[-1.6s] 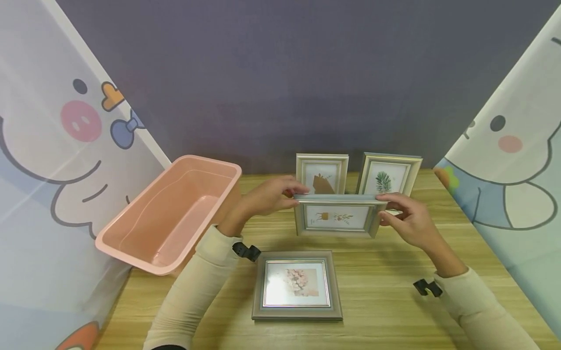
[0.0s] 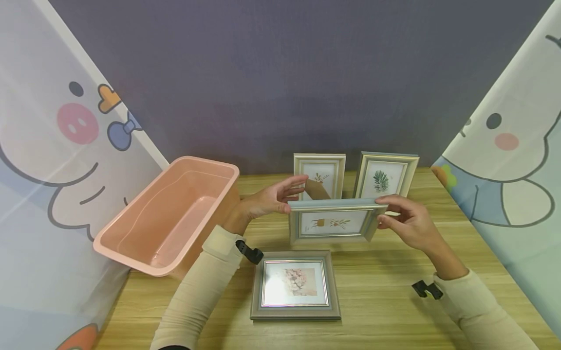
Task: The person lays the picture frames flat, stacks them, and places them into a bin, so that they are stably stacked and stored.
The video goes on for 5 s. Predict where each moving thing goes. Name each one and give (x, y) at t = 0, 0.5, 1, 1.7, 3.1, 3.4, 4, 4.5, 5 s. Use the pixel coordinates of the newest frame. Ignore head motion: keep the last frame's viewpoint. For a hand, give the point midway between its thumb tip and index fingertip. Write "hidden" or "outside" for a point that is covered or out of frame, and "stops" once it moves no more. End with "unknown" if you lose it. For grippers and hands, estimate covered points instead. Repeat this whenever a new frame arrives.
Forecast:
gray picture frame with potted plant print: (334, 223) (335, 221) (336, 217) (329, 222) (295, 272) (295, 275) stops
left hand: (299, 192) (298, 192) (299, 196) (293, 198) (256, 242) (256, 245) (258, 248) (259, 249) (257, 238)
right hand: (381, 215) (382, 213) (382, 211) (375, 211) (327, 244) (327, 247) (325, 249) (326, 253) (329, 246)

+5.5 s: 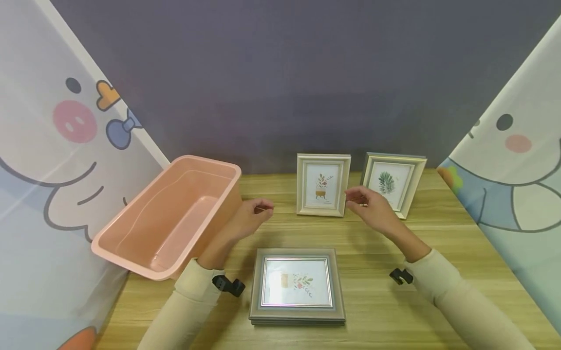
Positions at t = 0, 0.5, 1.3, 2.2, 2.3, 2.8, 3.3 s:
left hand: (272, 211) (286, 177) (297, 176) (299, 177) (298, 176) (296, 170) (296, 167)
right hand: (349, 200) (350, 166) (348, 156) (349, 157) (349, 156) (350, 155) (354, 166)

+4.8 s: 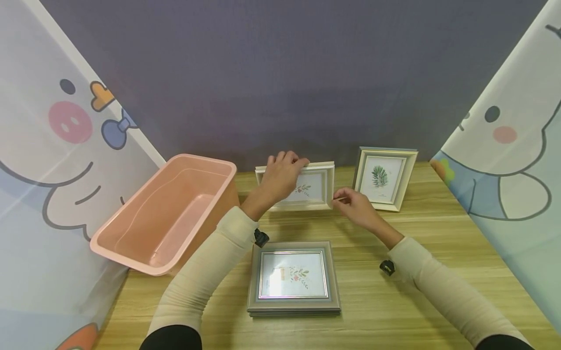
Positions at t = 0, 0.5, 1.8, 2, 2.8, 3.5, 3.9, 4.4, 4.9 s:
cream picture frame with potted plant print: (297, 187) (299, 192) (305, 194) (306, 194) (308, 195) stops
left hand: (304, 165) (308, 170) (301, 176) (294, 175) (276, 174) stops
right hand: (335, 202) (338, 186) (337, 180) (340, 180) (345, 182) (349, 181) stops

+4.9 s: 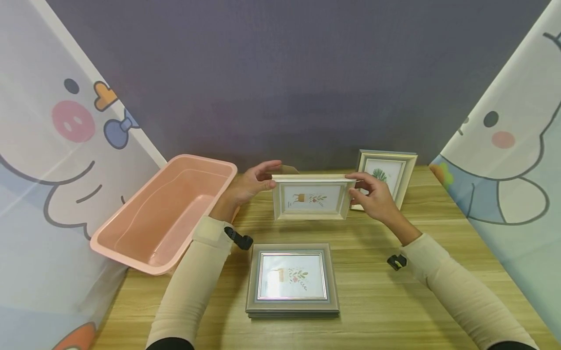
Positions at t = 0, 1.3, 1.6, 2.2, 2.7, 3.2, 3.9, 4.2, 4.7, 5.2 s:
cream picture frame with potted plant print: (312, 198) (304, 208) (300, 219) (291, 245) (289, 260) (286, 267) (289, 270) stops
left hand: (278, 173) (273, 180) (269, 186) (259, 216) (255, 233) (254, 239) (256, 247) (257, 245) (271, 219) (303, 189)
right hand: (350, 184) (344, 186) (340, 193) (327, 220) (323, 234) (320, 242) (322, 243) (322, 243) (336, 219) (372, 178)

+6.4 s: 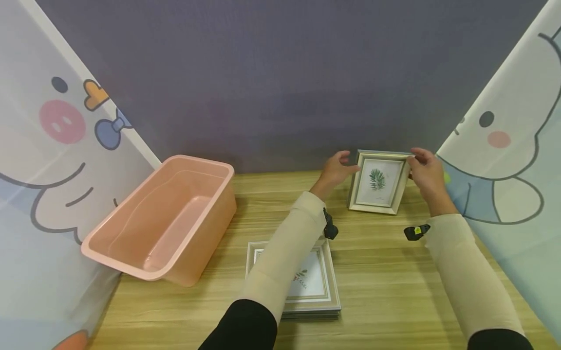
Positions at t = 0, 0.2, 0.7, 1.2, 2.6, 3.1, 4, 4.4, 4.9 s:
gold picture frame with green leaf print: (379, 182) (379, 181) (379, 182) (378, 179) (349, 185) (331, 189) (315, 199) (314, 202) (316, 204)
left hand: (358, 158) (363, 160) (360, 162) (359, 159) (350, 152) (346, 159) (342, 180) stops
right hand: (416, 149) (415, 151) (413, 152) (414, 148) (396, 178) (372, 196) (350, 204) (354, 188) (353, 191)

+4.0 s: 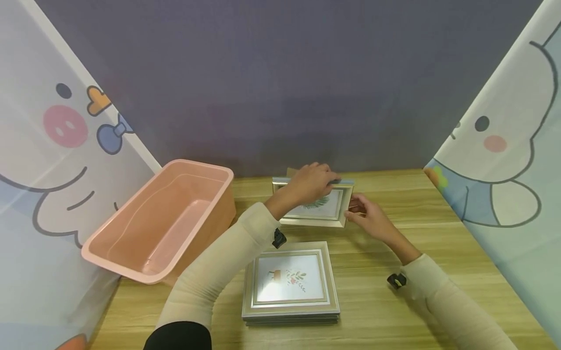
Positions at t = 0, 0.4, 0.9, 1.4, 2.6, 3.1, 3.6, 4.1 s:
gold picture frame with green leaf print: (313, 202) (312, 205) (314, 207) (320, 205) stops
left hand: (340, 183) (339, 185) (340, 187) (323, 185) (289, 181) (288, 175) (288, 176) (287, 180)
right hand: (348, 207) (352, 191) (351, 194) (358, 192) (365, 192) stops

